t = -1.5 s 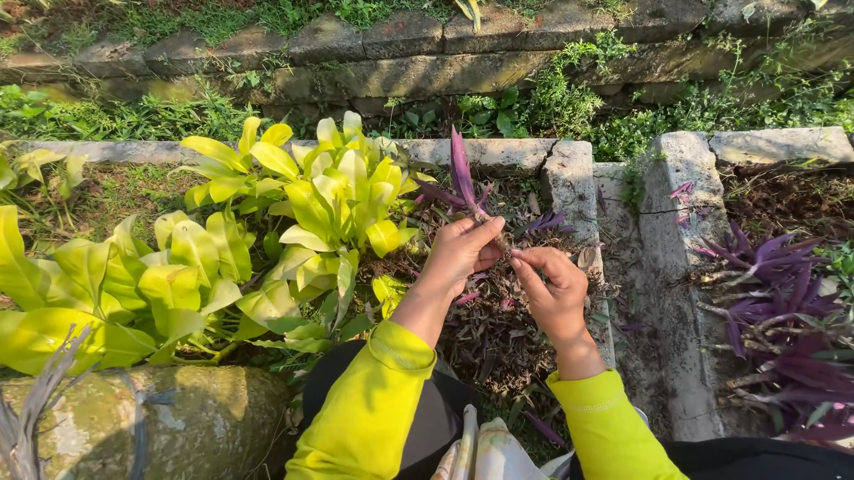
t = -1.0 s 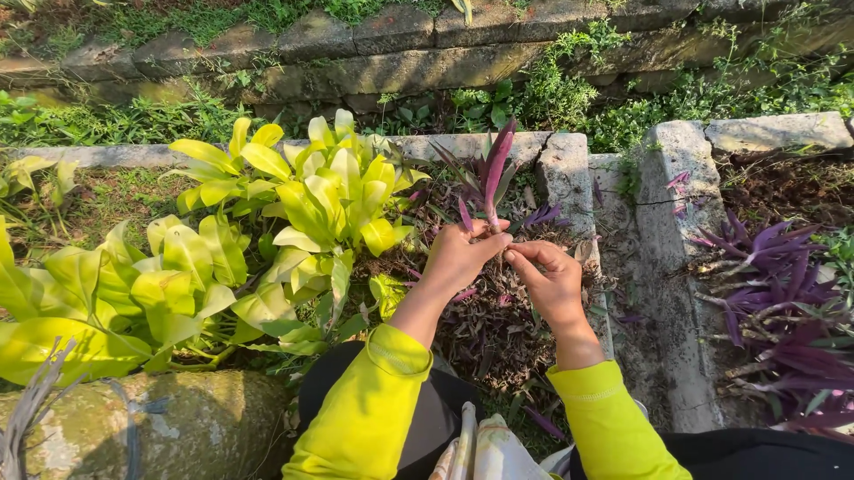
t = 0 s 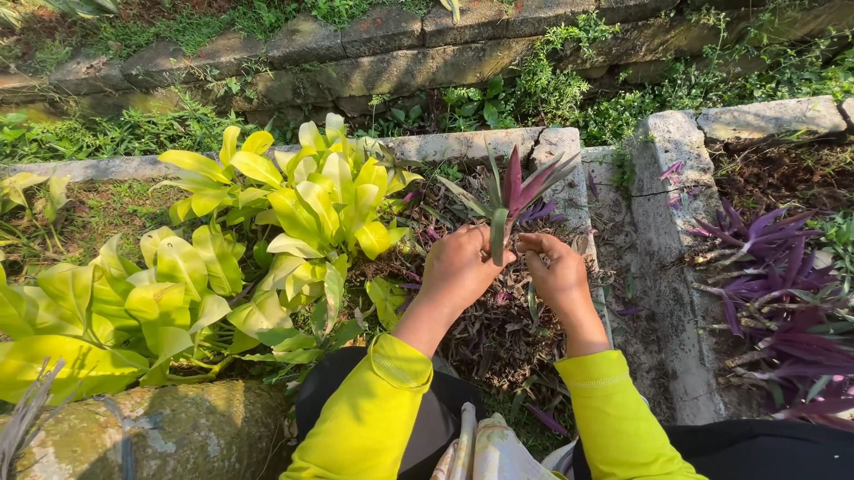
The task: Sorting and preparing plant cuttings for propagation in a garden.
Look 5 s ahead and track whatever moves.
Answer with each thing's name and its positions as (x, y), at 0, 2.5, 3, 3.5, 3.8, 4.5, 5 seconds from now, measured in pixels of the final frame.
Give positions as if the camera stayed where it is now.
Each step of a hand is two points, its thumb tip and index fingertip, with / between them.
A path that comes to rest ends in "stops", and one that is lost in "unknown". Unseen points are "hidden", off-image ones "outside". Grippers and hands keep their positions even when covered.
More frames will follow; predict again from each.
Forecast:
heap of dry leaves and uprooted plants: (500, 320) (500, 320) (465, 259) (463, 248) (457, 254) (458, 257) (449, 277)
left hand: (513, 259)/(498, 252) (387, 283)/(370, 262) (440, 301)/(397, 275) (432, 293)/(415, 290) (418, 317)/(402, 303) (444, 299)/(443, 276) (411, 316)/(394, 304)

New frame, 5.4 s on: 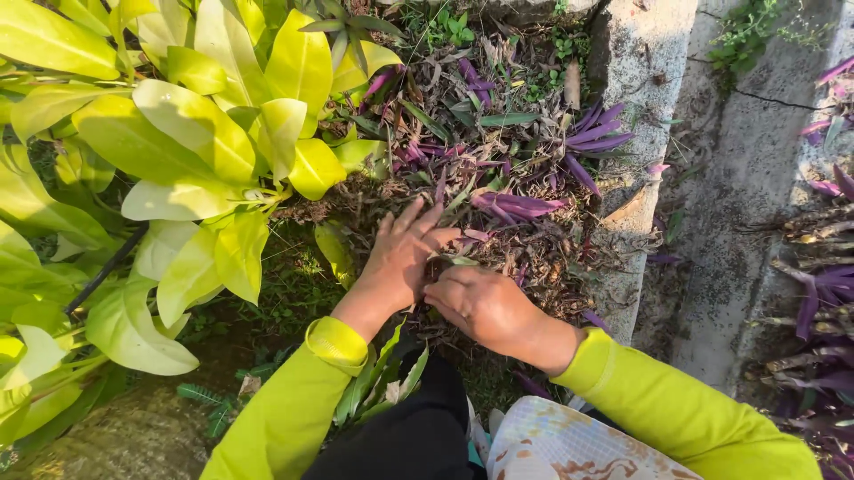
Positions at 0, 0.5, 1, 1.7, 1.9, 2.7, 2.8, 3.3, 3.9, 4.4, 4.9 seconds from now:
bunch of cuttings with dry roots: hidden (336, 219) (383, 220) (412, 221) (384, 211) (448, 253) (425, 234) (348, 215) (316, 220) (312, 210) (311, 212)
heap of dry leaves and uprooted plants: (487, 227) (466, 251) (503, 248) (503, 248) (500, 246) (498, 299) (498, 299) (465, 214) (444, 232) (451, 202) (424, 217)
purple leaf rosette: (591, 137) (591, 137) (585, 140) (577, 144) (557, 176) hidden hidden hidden hidden hidden hidden
left hand: (438, 268)/(448, 216) (368, 216)/(358, 188) (369, 205)/(374, 183) (415, 244)/(424, 237) (381, 225)/(387, 217) (433, 286)/(439, 232) (406, 277)/(405, 224) (325, 265)/(344, 241) (307, 257)/(307, 236) (302, 246)/(298, 235) (309, 243)/(306, 233)
right hand: (439, 300)/(435, 285) (501, 224)/(503, 197) (632, 168)/(638, 166) (587, 155)/(592, 104) (567, 177)/(563, 150) (496, 215)/(472, 212) (496, 168)/(460, 177) (404, 234)/(418, 223) (417, 179)/(444, 126) (411, 249)/(411, 206) (416, 186)/(458, 113)

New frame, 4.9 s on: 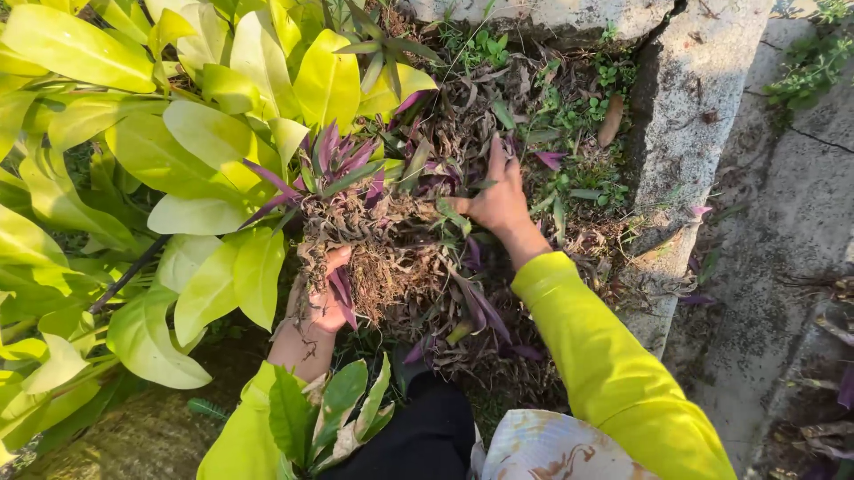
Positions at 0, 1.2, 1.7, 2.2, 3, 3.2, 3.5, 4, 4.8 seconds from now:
bunch of cuttings with dry roots: (347, 227) (322, 238) (318, 235) (315, 239) (406, 245) (411, 252) (459, 270) (470, 311) hidden
heap of dry leaves and uprooted plants: (460, 240) (496, 236) (481, 226) (516, 211) (529, 229) (533, 240) (540, 301) stops
left hand: (342, 258)/(340, 248) (329, 263)/(322, 233) (329, 259)/(323, 239) (330, 259)/(329, 239) (399, 277)/(397, 231) (402, 281)/(403, 243) (435, 313)/(440, 280) (381, 382)/(371, 320) outside/(518, 453)
right hand: (455, 206)/(505, 134) (467, 376)/(443, 309) (548, 250)/(528, 199) (519, 333)/(478, 298) (527, 162)/(567, 104) (536, 215)/(531, 171) (562, 287)/(562, 224) (652, 328)/(652, 299) outside

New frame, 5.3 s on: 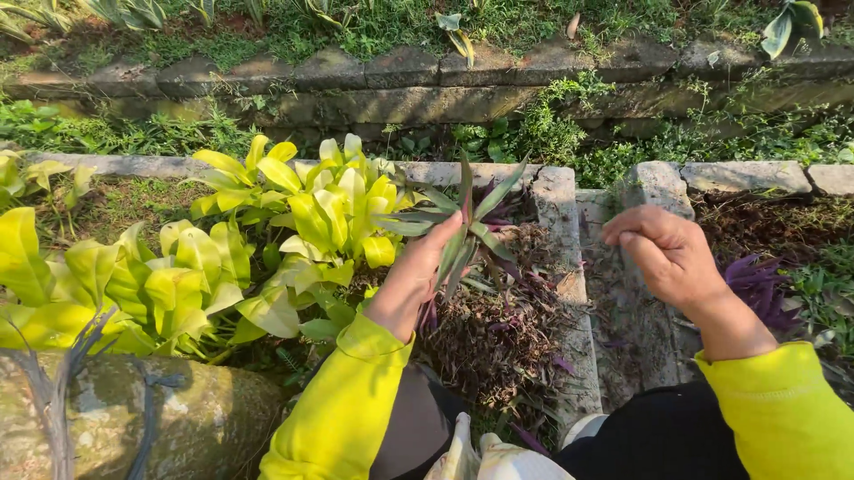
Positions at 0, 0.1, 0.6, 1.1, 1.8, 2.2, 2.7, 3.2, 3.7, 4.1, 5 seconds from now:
large purple and green cutting with thick stem: (467, 224) (478, 226) (538, 201) (495, 218) (491, 223) (497, 228) (505, 226) (487, 218) (492, 227) stops
left hand: (461, 218)/(474, 224) (464, 218)/(486, 230) (451, 199)/(449, 197) (508, 229)/(511, 236) (512, 238)/(511, 237) (510, 243)/(511, 236) (506, 246)/(508, 230) (491, 227)/(499, 229) (493, 233)/(504, 231) (483, 228)/(500, 232) (487, 226)/(506, 224)
right hand: (625, 237)/(609, 236) (615, 249)/(600, 246) (568, 253)/(567, 239) (543, 258)/(544, 259) (515, 269)/(524, 241) (521, 262)/(521, 247) (528, 262)/(518, 271) (529, 246)/(525, 238) (523, 252)/(523, 236) (535, 245)/(530, 241) (530, 255)/(524, 251)

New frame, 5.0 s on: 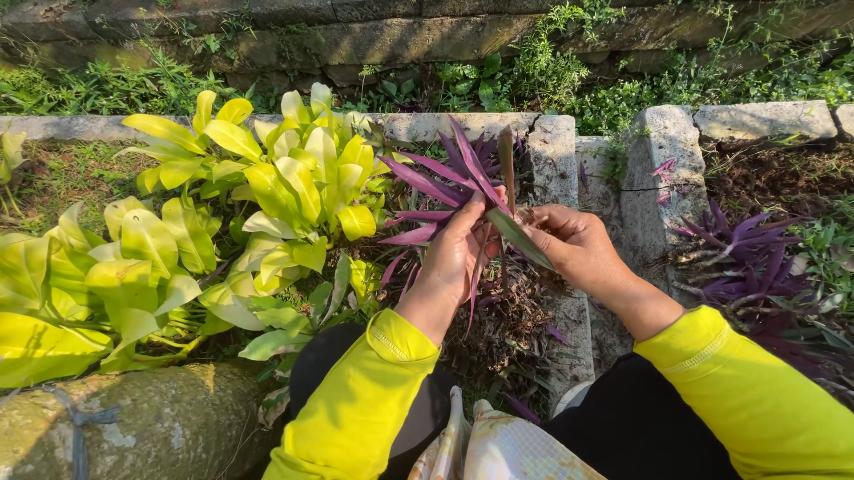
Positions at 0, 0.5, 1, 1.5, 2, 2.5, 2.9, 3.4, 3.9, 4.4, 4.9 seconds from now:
large purple and green cutting with thick stem: (480, 203) (493, 208) (458, 199) (508, 216) (522, 211) (502, 205) (474, 191) (468, 172) stops
left hand: (477, 199)/(500, 193) (491, 203)/(520, 200) (451, 188)/(477, 188) (494, 224)/(513, 218) (505, 241)/(521, 216) (512, 220)/(513, 214) (487, 205)/(487, 186) (482, 199)/(482, 195) (495, 213)/(496, 207) (491, 203)/(501, 187) (500, 208)/(504, 200)
right hand: (528, 230)/(520, 224) (532, 223)/(520, 218) (548, 216)/(545, 200) (528, 234)/(521, 208) (527, 234)/(523, 221) (527, 219)/(516, 225) (518, 252)/(511, 226) (529, 234)/(520, 219) (514, 242)/(509, 220) (532, 224)/(527, 234) (507, 250)/(514, 225)

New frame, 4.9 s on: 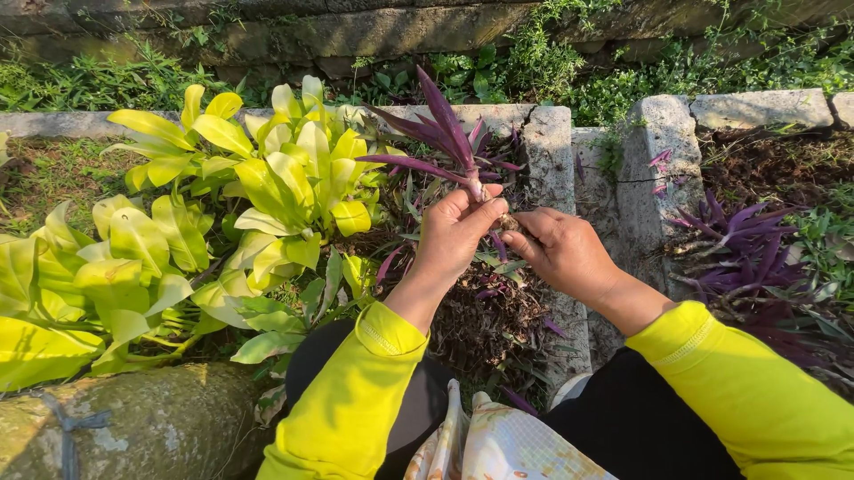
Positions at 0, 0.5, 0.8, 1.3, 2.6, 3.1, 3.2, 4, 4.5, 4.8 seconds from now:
large purple and green cutting with thick stem: (467, 171) (470, 165) (464, 171) (446, 181) (449, 230) (446, 216) (445, 214) (440, 187) (445, 181) (475, 193)
left hand: (498, 202)/(501, 194) (490, 203)/(495, 191) (488, 206)/(485, 194) (464, 181)/(468, 170) (458, 242)/(454, 251) unknown
right hand: (504, 245)/(511, 220) (527, 231)/(515, 222) (546, 221)/(540, 230) (522, 246)/(515, 244) (559, 237)/(550, 216) (579, 242)/(575, 231) (596, 252)/(604, 235) (542, 262)/(537, 238) (548, 237)/(544, 221) (548, 231)/(549, 234)

